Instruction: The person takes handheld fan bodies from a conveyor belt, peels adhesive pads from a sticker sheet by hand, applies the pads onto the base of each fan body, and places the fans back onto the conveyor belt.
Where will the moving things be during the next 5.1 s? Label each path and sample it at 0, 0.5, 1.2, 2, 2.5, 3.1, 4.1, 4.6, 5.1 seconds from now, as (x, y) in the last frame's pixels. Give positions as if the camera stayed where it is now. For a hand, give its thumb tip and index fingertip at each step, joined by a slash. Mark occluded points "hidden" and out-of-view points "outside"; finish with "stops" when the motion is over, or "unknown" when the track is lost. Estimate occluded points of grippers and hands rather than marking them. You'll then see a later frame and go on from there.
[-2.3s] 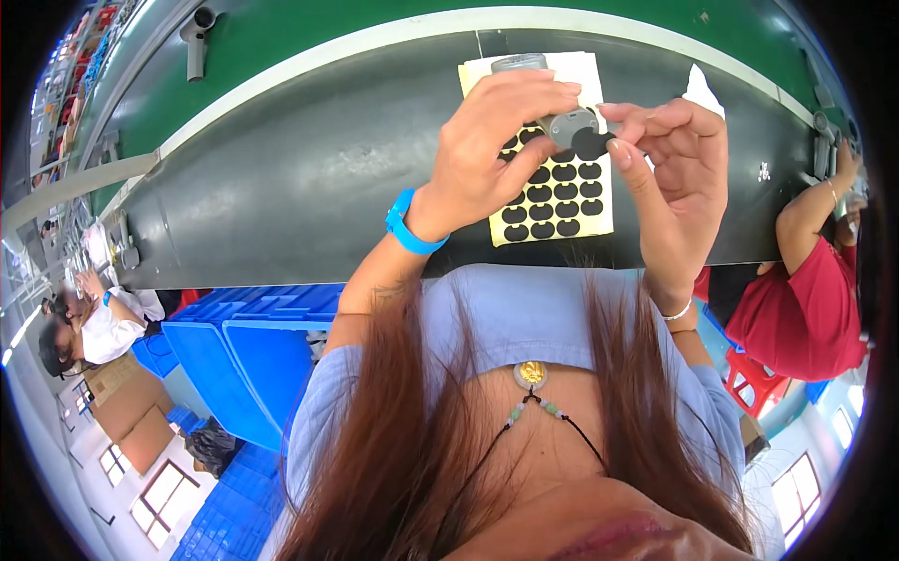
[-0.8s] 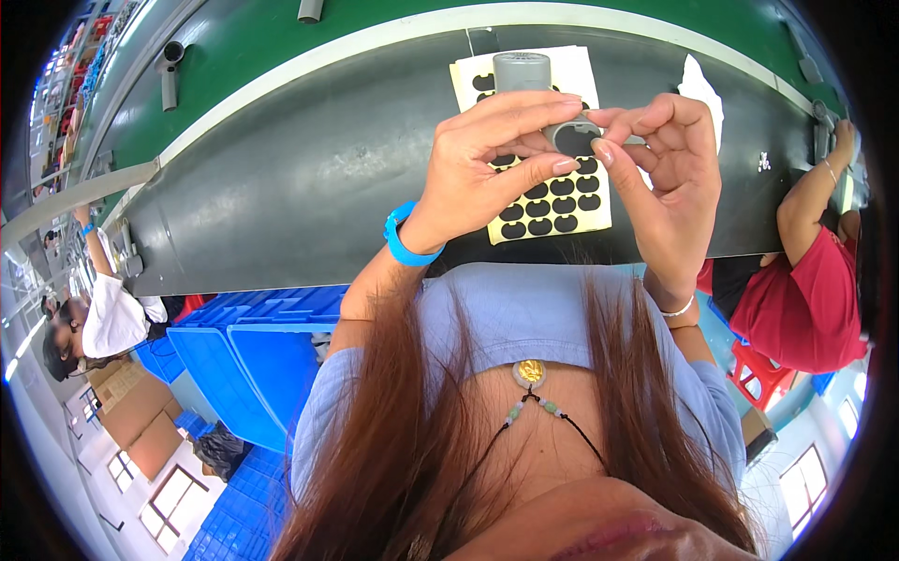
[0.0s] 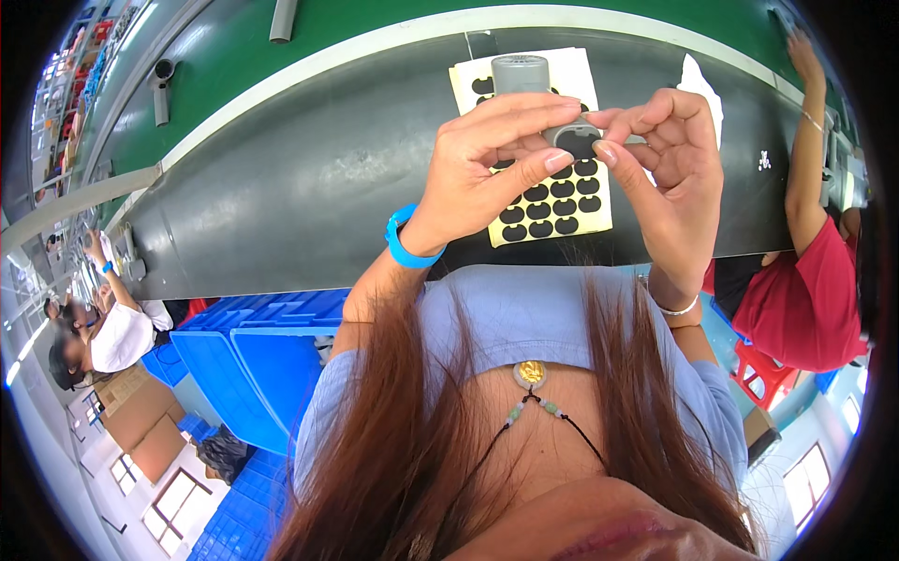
gray handheld fan body: (539, 98) (541, 96) (552, 99) (538, 101) (519, 96) outside hidden hidden outside
gray handheld fan body: hidden hidden hidden hidden hidden outside outside outside (418, 75)
black oval adhesive pad: (577, 142) (576, 142) (585, 143) (559, 133) (528, 131) hidden hidden hidden hidden
left hand: (557, 159)/(573, 113) (555, 152)/(573, 115) (569, 152)/(584, 116) (541, 133)/(553, 101) (557, 129)/(535, 113) (416, 138)/(418, 88) unknown
right hand: (605, 145)/(640, 110) (604, 142)/(638, 105) (613, 140)/(639, 107) (561, 141)/(535, 85) (544, 125)/(523, 91) outside outside outside (531, 18)/outside

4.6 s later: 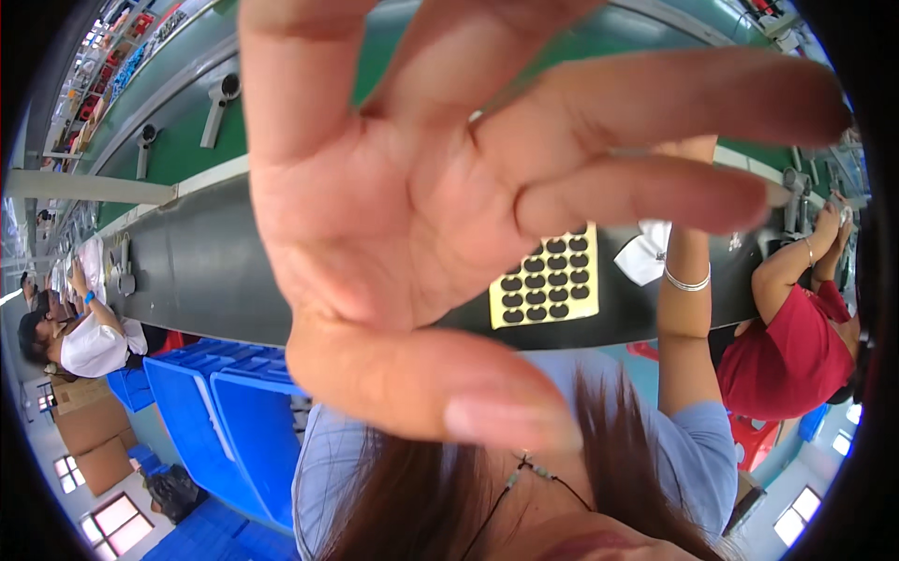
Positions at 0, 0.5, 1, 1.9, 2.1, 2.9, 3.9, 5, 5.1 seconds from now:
gray handheld fan body: (600, 142) (500, 193) (568, 200) (540, 218) (539, 233) (511, 217) (520, 219) stops
black oval adhesive pad: (587, 209) (587, 209) (593, 219) (609, 249) (597, 246) (581, 250) (562, 252) stops
left hand: (557, 228)/outside (529, 199)/(523, 173) (567, 182)/(576, 193) (575, 239)/(572, 192) (557, 252)/(565, 209) (547, 266)/(539, 214) (553, 272)/(551, 223) stops
right hand: (636, 93)/(646, 71) (614, 170)/(613, 135) (601, 199)/(606, 193) (632, 247)/(637, 237) (624, 247)/(639, 222) (609, 250)/(623, 223) (591, 244)/(604, 220) stops

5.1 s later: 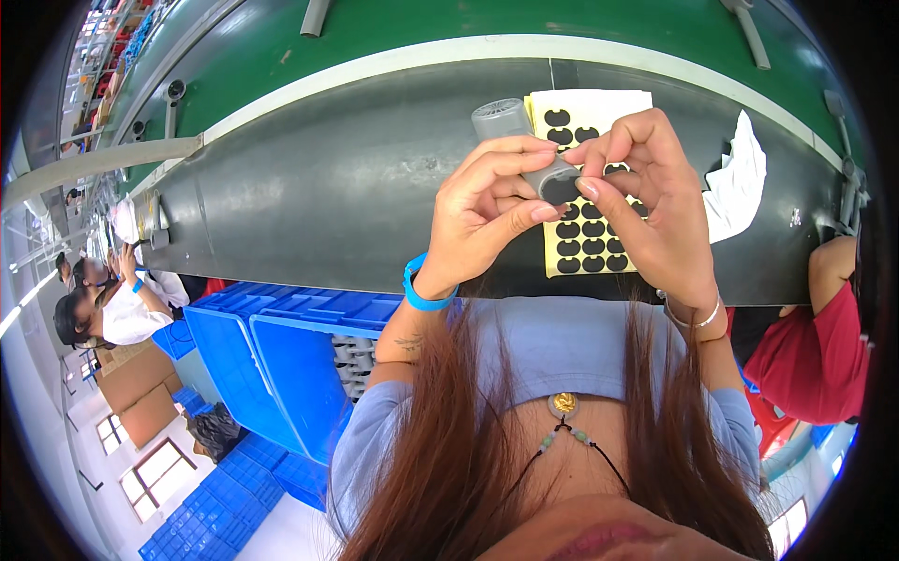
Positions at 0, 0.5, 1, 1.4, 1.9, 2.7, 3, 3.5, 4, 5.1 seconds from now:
gray handheld fan body: (528, 147) (528, 146) (529, 148) (529, 145) (533, 148) (530, 146) (529, 146) (506, 150) (511, 145) (528, 147)
black oval adhesive pad: (562, 189) (560, 187) (561, 187) (561, 183) (574, 186) (569, 184) (566, 184) (521, 181) (535, 169) (564, 179)
left hand: (548, 207)/(549, 155) (545, 204)/(547, 156) (545, 203)/(549, 155) (543, 191)/(546, 150) (559, 190)/(556, 156) (557, 185)/(552, 153) (552, 184)/(550, 153) (506, 176)/(511, 149) (534, 195)/(518, 140) (558, 209)/(544, 143)
right hand: (589, 184)/(608, 156) (586, 182)/(609, 153) (586, 184)/(612, 156) (591, 181)/(607, 147) (603, 185)/(623, 147) (594, 179)/(627, 150) (591, 188)/(610, 142) (553, 188)/(523, 134) (570, 183)/(556, 148) (585, 184)/(611, 111)

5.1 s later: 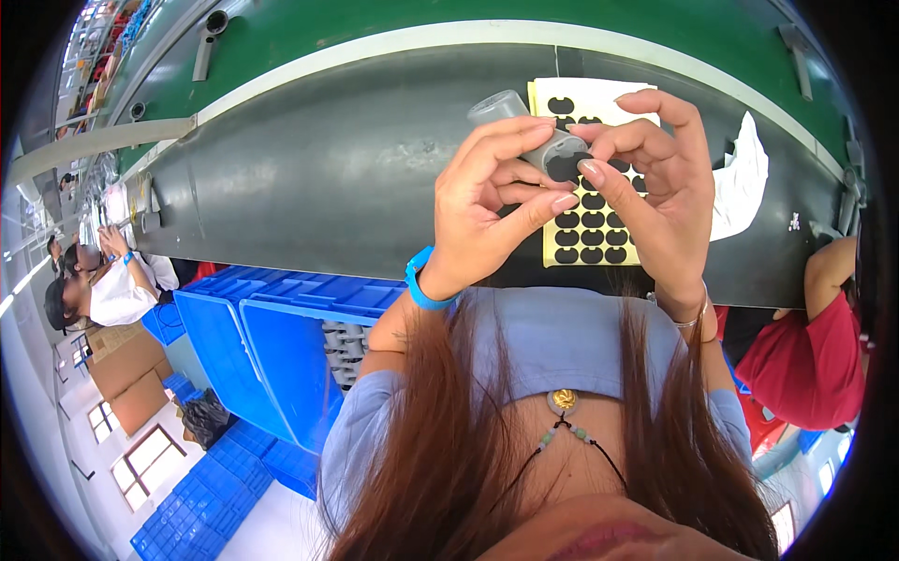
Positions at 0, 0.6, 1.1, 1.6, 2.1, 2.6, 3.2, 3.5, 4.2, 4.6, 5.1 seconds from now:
gray handheld fan body: (531, 132) (533, 130) (532, 128) (534, 132) (540, 132) (543, 133) (506, 136) (477, 131) outside outside outside
gray handheld fan body: (737, 29) (737, 29) (737, 29) (737, 29) (737, 29) (737, 29) (737, 29) (737, 29) outside outside (474, 57)
black oval adhesive pad: (567, 165) (571, 167) (570, 165) (571, 169) (583, 169) (587, 171) (527, 162) (507, 166) hidden hidden hidden
left hand: (559, 197)/(547, 128) (558, 190)/(551, 133) (557, 188)/(552, 135) (556, 188)/(552, 140) (570, 189)/(565, 143) (575, 191)/(571, 145) (519, 169)/(517, 131) (504, 144)/(492, 134) outside outside (489, 58)/(467, 15)
right hand: (589, 172)/(618, 98) (591, 167)/(625, 105) (589, 167)/(626, 105) (590, 171)/(629, 115) (610, 165)/(633, 106) (614, 169)/(630, 106) (548, 161)/(522, 103) (522, 163)/(497, 117) outside (660, 35)/(654, 11) (675, 94)/(676, 73)

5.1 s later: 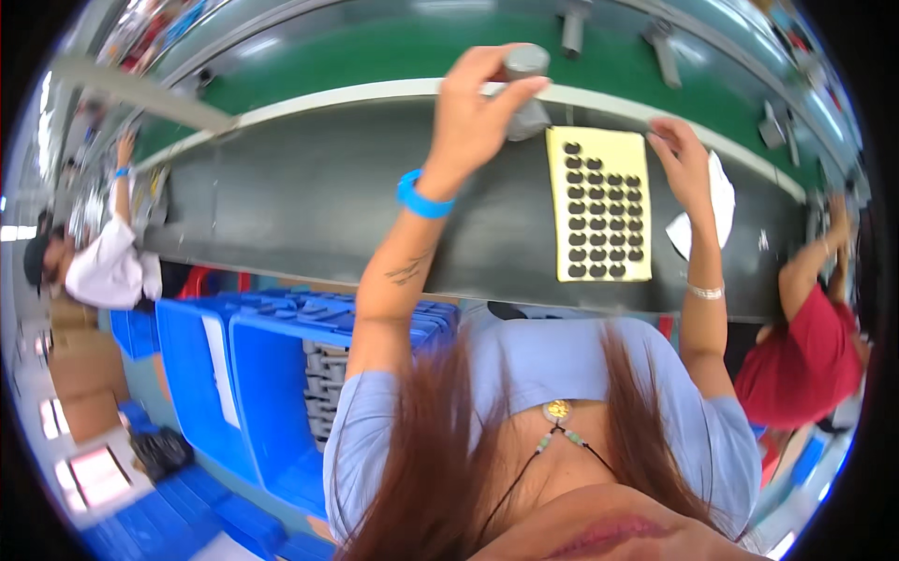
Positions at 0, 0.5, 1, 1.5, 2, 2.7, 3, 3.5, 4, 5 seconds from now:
gray handheld fan body: (523, 93) (590, 98) (584, 77) (585, 74) (586, 82) (586, 94) (590, 105) (595, 106) (597, 107) hidden
black oval adhesive pad: (572, 147) (572, 147) (567, 154) (567, 153) (610, 144) (603, 150) (595, 156) stops
left hand: (543, 85)/(530, 58) (569, 117)/(559, 87) (560, 122)/(551, 92) (557, 123)/(547, 93) (562, 144)/(553, 103) (567, 172)/(558, 132) (575, 185)/(570, 147) (575, 183)/(577, 150) (578, 184)/(579, 152) unknown
right hand: (654, 139)/(654, 124) (581, 159)/(582, 141) (574, 159)/(579, 151) (579, 159)/(579, 150) (623, 150)/(631, 124) (616, 158)/(622, 137) (608, 163)/(618, 135) (608, 165)/(620, 139) (608, 165)/(620, 139) (610, 164)/(627, 142)

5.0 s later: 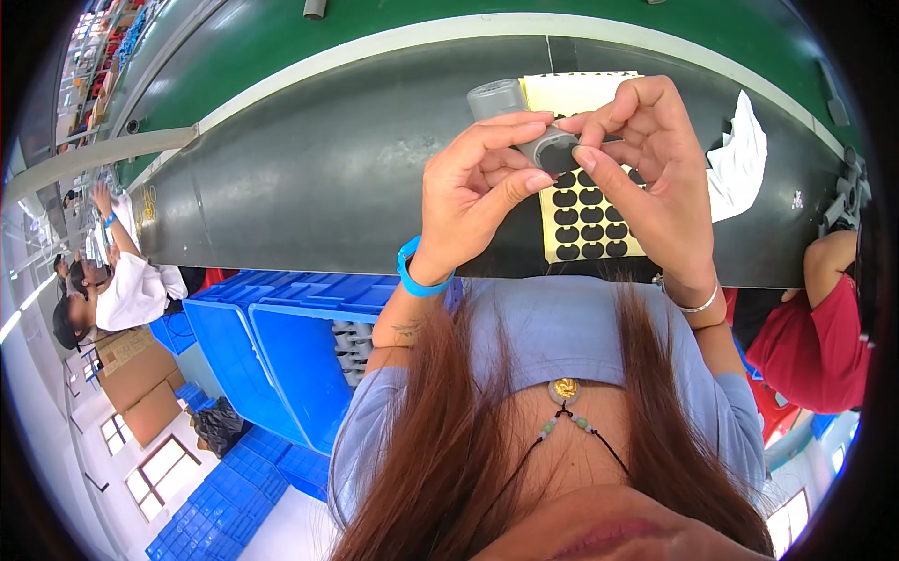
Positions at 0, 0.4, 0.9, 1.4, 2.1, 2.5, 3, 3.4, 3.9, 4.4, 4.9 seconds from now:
gray handheld fan body: hidden hidden (524, 124) (523, 123) (528, 124) (524, 95) outside outside stops
gray handheld fan body: outside outside outside outside outside outside outside outside hidden (584, 163) (601, 168)
gray handheld fan body: outside outside outside outside outside outside outside outside (696, 38) (754, 158) (754, 158)
right hand: (585, 152)/(611, 119) (582, 154)/(608, 122) (581, 155)/(605, 120) (585, 159)/(601, 116) (593, 162)/(604, 104) (577, 97)/(535, 80) outside outside (711, 107)/(717, 74) (667, 157)/(671, 141) (639, 149)/(646, 144)

